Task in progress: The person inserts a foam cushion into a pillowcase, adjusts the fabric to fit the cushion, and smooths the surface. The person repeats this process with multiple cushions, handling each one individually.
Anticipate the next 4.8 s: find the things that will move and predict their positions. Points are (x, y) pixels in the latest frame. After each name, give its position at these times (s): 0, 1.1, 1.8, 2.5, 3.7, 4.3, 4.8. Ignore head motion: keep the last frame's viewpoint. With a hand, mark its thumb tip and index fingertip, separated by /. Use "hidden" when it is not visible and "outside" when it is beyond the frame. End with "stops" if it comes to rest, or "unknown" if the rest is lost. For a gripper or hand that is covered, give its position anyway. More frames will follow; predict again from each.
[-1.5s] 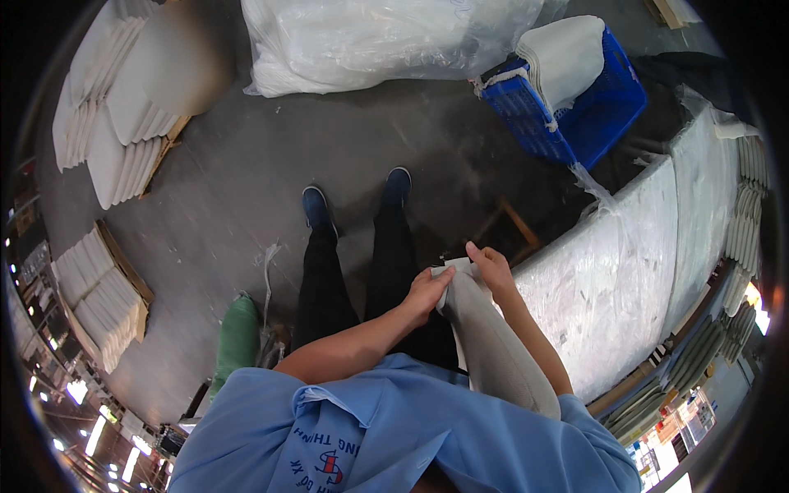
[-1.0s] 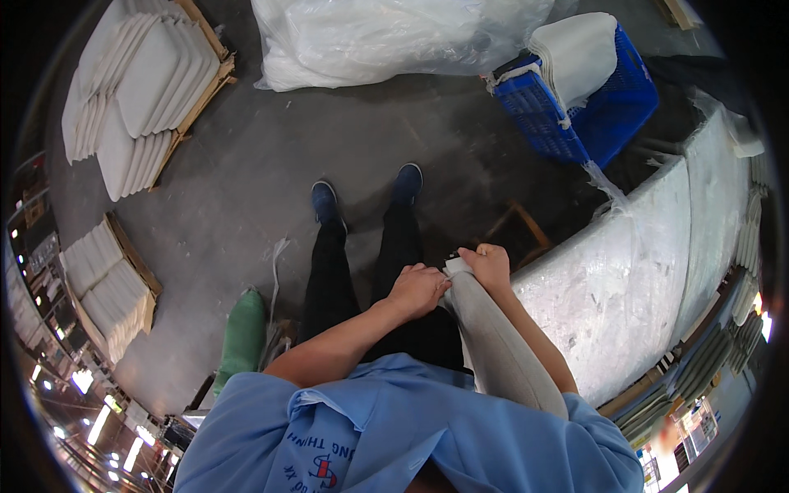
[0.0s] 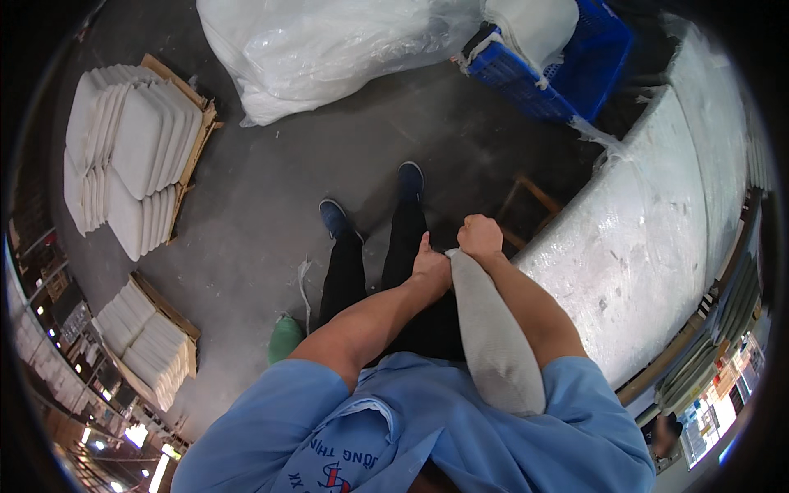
foam cushion in a light gray fabric cover: (493, 330) (509, 338) (518, 339) (485, 334) (433, 333) (422, 334) (430, 332)
left hand: (443, 271)/(436, 265) (469, 246)/(480, 254) (466, 237)/(476, 247) (477, 236)/(482, 244) (503, 254)/(501, 241) (514, 270)/(510, 261) (517, 266)/(514, 260)
right hand: (465, 227)/(468, 230) (486, 230)/(494, 246) (485, 223)/(487, 230) (482, 213)/(481, 216) (505, 314)/(509, 306) (508, 355)/(503, 353) (517, 342)/(507, 343)

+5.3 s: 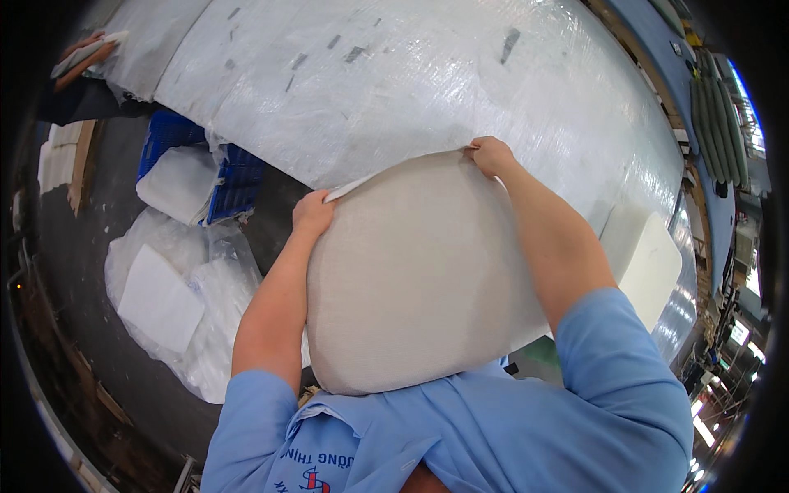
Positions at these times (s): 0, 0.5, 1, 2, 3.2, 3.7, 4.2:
left hand: (338, 193)/(331, 199) (329, 193)/(323, 198) (331, 181)/(327, 193) (332, 180)/(328, 195) (337, 212)/(313, 193) (346, 282)/(322, 270) (332, 233)/(311, 250)
right hand: (467, 152)/(471, 153) (461, 148)/(465, 152) (469, 139)/(471, 145) (473, 145)/(474, 150) (494, 157)/(497, 142) (524, 231)/(522, 221) (475, 182)/(494, 203)

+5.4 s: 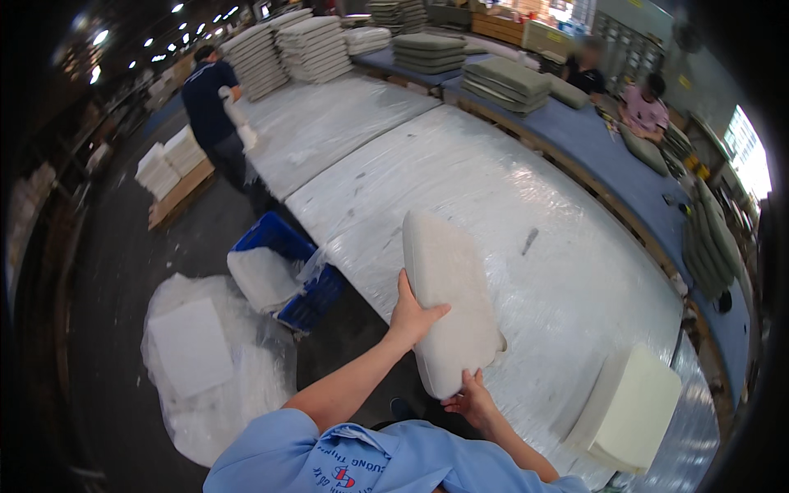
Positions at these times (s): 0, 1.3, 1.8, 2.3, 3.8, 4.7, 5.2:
foam cushion in a light gray fabric cover: (454, 302) (519, 314) (525, 313) (522, 323) (512, 334) (481, 377) (478, 382)
left hand: (444, 298)/(411, 266) (550, 334)/(558, 303) (553, 331)/(555, 310) (519, 370)/(533, 334) (538, 353)/(529, 346) (496, 336)/(495, 332) (497, 330)/(492, 308)
right hand: (466, 369)/(479, 369) (566, 323)/(573, 305) (574, 312)/(569, 319) (578, 341)/(574, 339) (567, 351)/(567, 353) (512, 324)/(512, 312) (503, 320)/(508, 325)

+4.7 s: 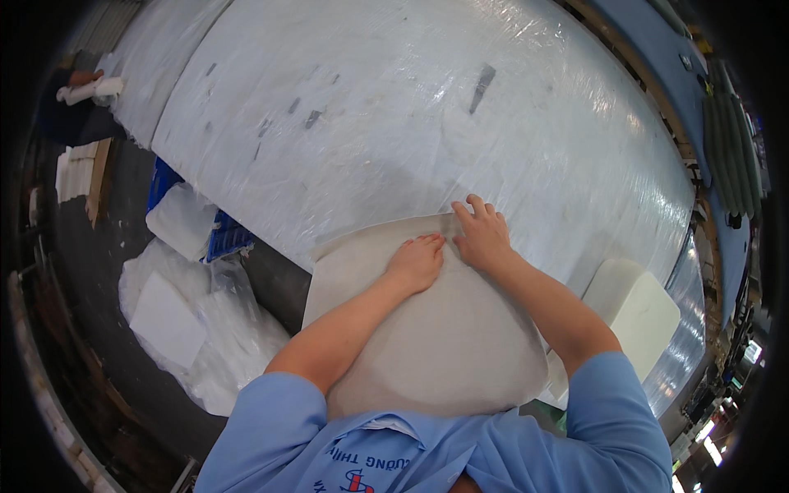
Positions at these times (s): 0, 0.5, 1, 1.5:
left hand: (439, 251)/(440, 236) (439, 242)/(428, 209) (432, 218)/(425, 222) (431, 209)/(422, 214)
right hand: (461, 230)/(461, 209) (450, 219)/(458, 224) (447, 199)/(450, 214) (447, 193)/(449, 205)

